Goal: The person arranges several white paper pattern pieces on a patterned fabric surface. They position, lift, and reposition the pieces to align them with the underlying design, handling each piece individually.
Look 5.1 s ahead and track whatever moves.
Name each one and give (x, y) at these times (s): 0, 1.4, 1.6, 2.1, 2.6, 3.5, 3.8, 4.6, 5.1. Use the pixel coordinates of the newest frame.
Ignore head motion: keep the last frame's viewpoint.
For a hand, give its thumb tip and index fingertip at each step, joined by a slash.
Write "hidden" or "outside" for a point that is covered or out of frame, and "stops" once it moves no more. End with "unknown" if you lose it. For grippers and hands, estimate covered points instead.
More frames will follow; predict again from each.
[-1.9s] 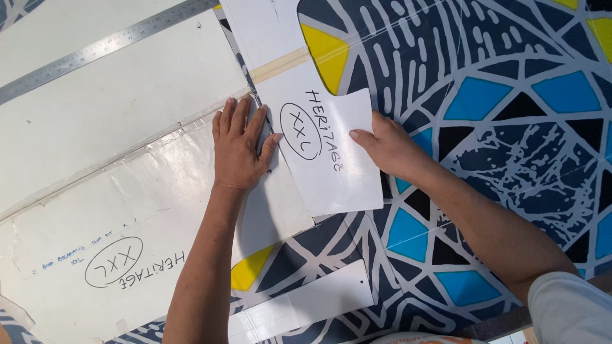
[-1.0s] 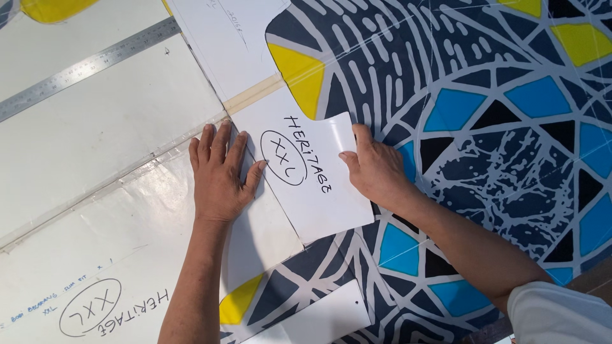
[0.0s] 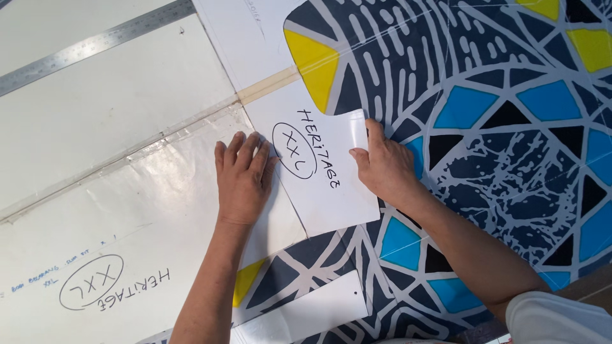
white yoke pattern piece marked HERITAGE XXL: (270, 84) (282, 97) (270, 82) stops
left hand: (275, 159)/(267, 142) (299, 191)/(276, 149) (300, 189)/(278, 151) (301, 193)/(277, 153) (292, 187)/(286, 160) (322, 221)/(289, 162) (322, 223)/(289, 162) (324, 231)/(289, 160) (325, 231)/(290, 159)
right hand: (353, 152)/(367, 126) (357, 148)/(369, 118) (356, 149)/(369, 120) (356, 152)/(370, 121) (379, 177)/(367, 171) (328, 236)/(324, 233) (329, 235)/(322, 234) (320, 239)/(323, 242) (432, 214)/(427, 213)

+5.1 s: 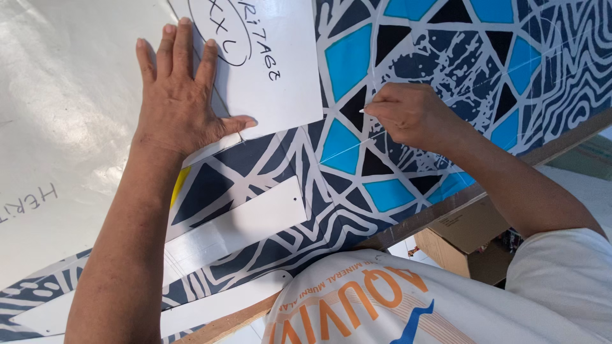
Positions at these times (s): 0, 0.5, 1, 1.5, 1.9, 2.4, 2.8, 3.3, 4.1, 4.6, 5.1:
left hand: (260, 134)/(213, 42) (294, 79)/(283, 26) (304, 73)/(297, 14) (299, 96)/(300, 19) (300, 101)/(299, 17) (305, 114)/(299, 14) (302, 104)/(302, 19) outside outside outside (263, 1)/outside
right hand: (373, 113)/(369, 111) (343, 46)/(348, 40) (314, 5)/(315, 7) (316, 11)/(320, 20) (332, 155)/(333, 154) (329, 74)/(328, 74) outside outside outside outside outside

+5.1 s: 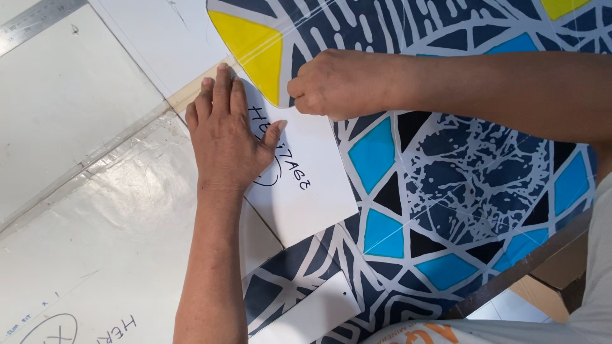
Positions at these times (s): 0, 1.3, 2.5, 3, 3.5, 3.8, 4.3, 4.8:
left hand: (284, 125)/(236, 83) (197, 39)/(193, 15) (202, 40)/(188, 9) (203, 45)/(192, 12) (203, 39)/(192, 11) (203, 44)/(194, 11) (203, 42)/(194, 9) (201, 44)/(189, 8)
right hand: (316, 105)/(312, 101) (214, 7)/(215, 11) (251, 63)/(257, 66) (226, 9)/(211, 3) (220, 15)/(214, 12) outside outside outside

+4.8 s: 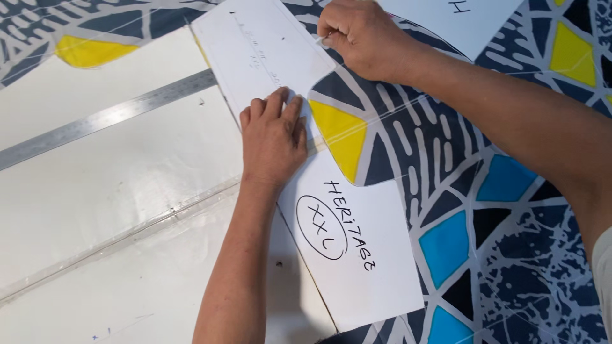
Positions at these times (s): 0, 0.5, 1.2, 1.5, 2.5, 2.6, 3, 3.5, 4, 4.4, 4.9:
left hand: (300, 125)/(298, 98) (256, 84)/(241, 61) (244, 80)/(224, 66) (246, 74)/(224, 61) (248, 74)/(223, 44) (247, 76)/(219, 41) (247, 75)/(218, 41) (246, 53)/(233, 7) (282, 48)/(269, 11) (290, 56)/(270, 11) (308, 75)/(270, 17)
right hand: (322, 39)/(328, 40) (306, 56)/(305, 56) (307, 54)/(304, 52) (215, 1)/(212, 4) (218, 9)/(208, 9) (234, 1)/outside outside outside outside outside (328, 48)/(325, 43)

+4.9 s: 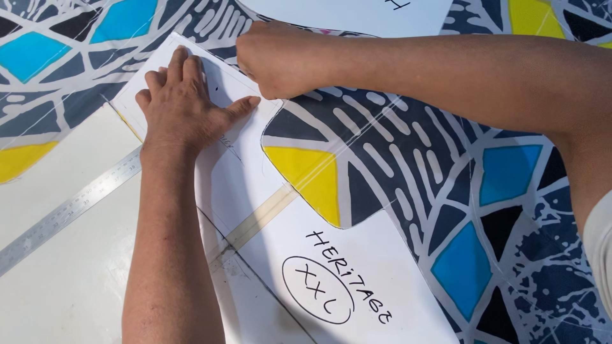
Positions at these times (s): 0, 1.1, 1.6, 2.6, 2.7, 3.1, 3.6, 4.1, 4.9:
white yoke pattern piece marked HERITAGE XXL: (262, 216) (262, 216) (262, 216) (262, 216) (262, 216) (262, 216) (262, 216) (259, 210) outside
left hand: (258, 117)/(199, 68) (260, 120)/(203, 62) (261, 120)/(198, 62) (263, 121)/(205, 57) (264, 121)/(205, 57) (265, 120)/(203, 55) (259, 109)/(196, 71) (314, 296)/(265, 290) outside
right hand: (271, 85)/(266, 80) (261, 96)/(263, 77) (341, 132)/(341, 140) (192, 46)/(195, 36) (176, 39)/(175, 25) (196, 55)/(199, 34) (468, 183)/(454, 170) (467, 284)/(459, 288) (549, 332)/(549, 340)

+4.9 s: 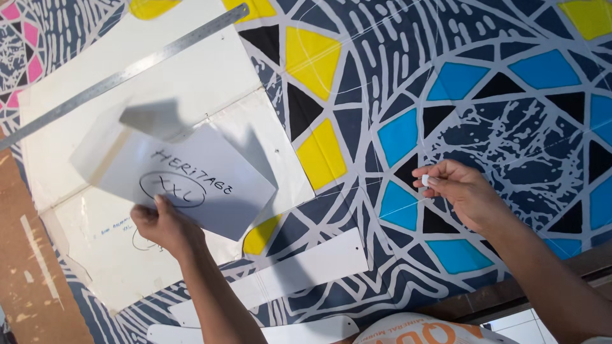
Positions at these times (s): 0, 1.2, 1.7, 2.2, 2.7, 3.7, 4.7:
white yoke pattern piece marked HERITAGE XXL: (120, 153) (147, 204) stops
narrow curved white pattern strip: (253, 335) outside outside outside outside outside (282, 339)
left hand: (160, 194)/(156, 198) (314, 324)/(308, 306) outside/(312, 339) outside/(307, 337) outside/(296, 334) outside outside
right hand: (431, 179)/(429, 182) (446, 290)/(443, 280) (440, 313)/(441, 312) (435, 321)/(433, 318) (409, 325)/(410, 324) outside (392, 315)/(395, 315)

